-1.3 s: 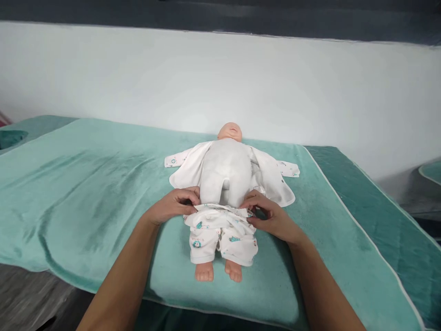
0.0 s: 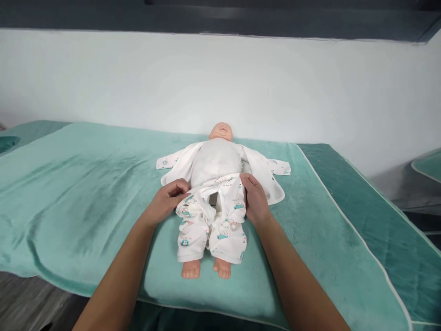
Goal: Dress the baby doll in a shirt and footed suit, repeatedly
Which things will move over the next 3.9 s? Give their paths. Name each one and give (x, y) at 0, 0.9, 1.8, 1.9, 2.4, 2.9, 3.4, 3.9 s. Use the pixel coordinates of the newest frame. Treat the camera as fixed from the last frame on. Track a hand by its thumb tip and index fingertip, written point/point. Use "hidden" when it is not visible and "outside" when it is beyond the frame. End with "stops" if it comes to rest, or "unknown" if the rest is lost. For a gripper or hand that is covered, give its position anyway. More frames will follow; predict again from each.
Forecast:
white printed baby pants: (214, 216) (212, 223) (221, 207) (221, 208) (219, 205) (219, 205) (224, 203) (223, 203)
left hand: (191, 193)/(187, 195) (187, 200)/(183, 202) (199, 161)/(196, 167) (199, 164)/(197, 172) (201, 158)/(197, 162) (207, 154)/(206, 152) (205, 141)/(203, 145) (209, 140)/(206, 146)
right hand: (240, 174)/(241, 183) (237, 196)/(239, 191) (242, 173)/(242, 180) (243, 173)/(243, 178) (239, 161)/(239, 163) (233, 155)/(234, 157) (234, 145)/(235, 150) (230, 143)/(232, 150)

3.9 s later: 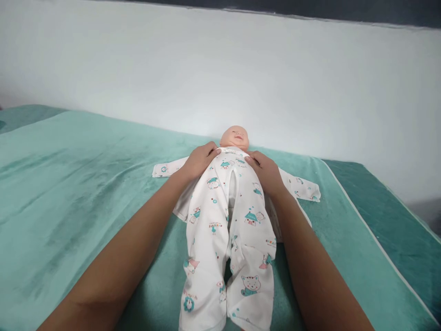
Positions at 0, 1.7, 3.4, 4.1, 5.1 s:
baby doll: (232, 167) (230, 176) stops
left hand: (219, 149)/(215, 155) (206, 185)/(210, 184) (202, 187)/(208, 179) (203, 197)/(211, 178) (202, 181)/(203, 173)
right hand: (246, 156)/(248, 164) (254, 192)/(252, 192) (246, 198)/(246, 188) (243, 193)/(241, 188) (247, 189)/(248, 185)

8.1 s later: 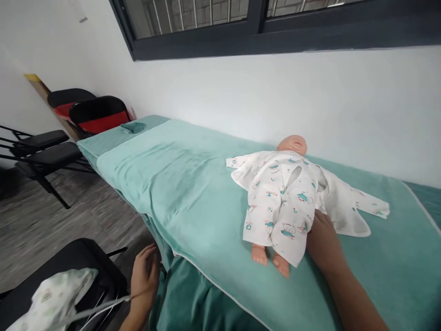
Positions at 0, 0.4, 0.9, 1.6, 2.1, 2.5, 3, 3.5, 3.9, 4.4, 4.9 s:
white printed baby pants: (283, 204) (283, 204) (283, 204) (282, 208) (284, 212) (285, 213) (288, 213) (282, 220) (276, 246) stops
left hand: (158, 254)/(158, 245) (217, 209)/(225, 201) (253, 189)/(254, 192) (247, 245)/(256, 241) (250, 257)/(259, 257) (264, 267)/(278, 266) (290, 272)/(292, 275) (266, 273)/(276, 280) (251, 206)/(259, 205) (246, 205)/(250, 210) (236, 179)/(232, 180)

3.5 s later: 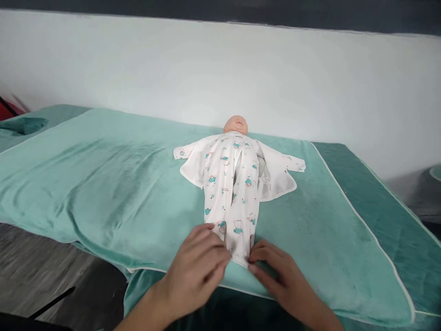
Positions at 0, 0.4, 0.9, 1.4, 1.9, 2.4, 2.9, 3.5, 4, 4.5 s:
white printed baby pants: (232, 195) (233, 219) stops
white printed baby shirt: (273, 169) (273, 169) (273, 169) (269, 166) (238, 151) (237, 157) (237, 164) stops
left hand: (220, 249)/(229, 251) (206, 190)/(214, 187) (201, 190)/(206, 194) (188, 167)/(185, 168) (231, 167)/(227, 169) (219, 173)/(223, 175) (233, 131)/(239, 124) (239, 127)/(239, 130) (238, 131)/(238, 131) (238, 133)/(238, 130)
right hand: (254, 258)/(251, 261) (256, 201)/(249, 197) (264, 204)/(257, 205) (280, 165)/(281, 168) (247, 186)/(244, 175) (253, 183)/(257, 190) (240, 133)/(246, 136) (246, 129)/(246, 134) (241, 130)/(241, 136) (241, 135)/(238, 133)

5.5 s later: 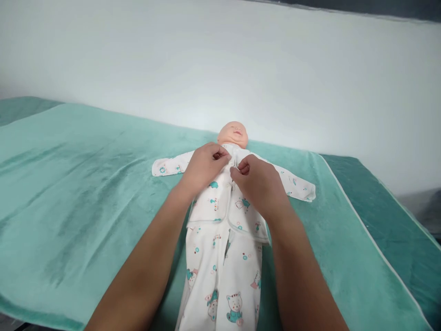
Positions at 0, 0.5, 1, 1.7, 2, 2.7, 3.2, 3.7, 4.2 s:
left hand: (229, 156)/(229, 159) (233, 166)/(232, 169) (233, 163)/(233, 166) (232, 167)/(230, 161) (229, 169)/(227, 162) (227, 188)/(224, 191) (229, 185)/(220, 191) (229, 188)/(219, 195) (230, 188)/(223, 196)
right hand: (235, 168)/(242, 174) (237, 164)/(239, 170) (238, 166)/(237, 166) (230, 174)/(230, 165) (227, 183)/(232, 167) (229, 180)/(243, 198) (231, 174)/(241, 196) (232, 180)/(235, 188) (233, 179)/(235, 183)

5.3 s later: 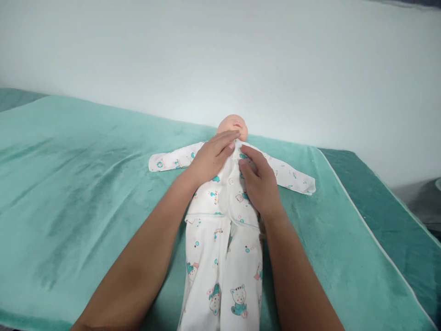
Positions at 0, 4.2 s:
left hand: (233, 145)/(243, 136) outside
right hand: (242, 160)/(238, 147) outside/(89, 329)

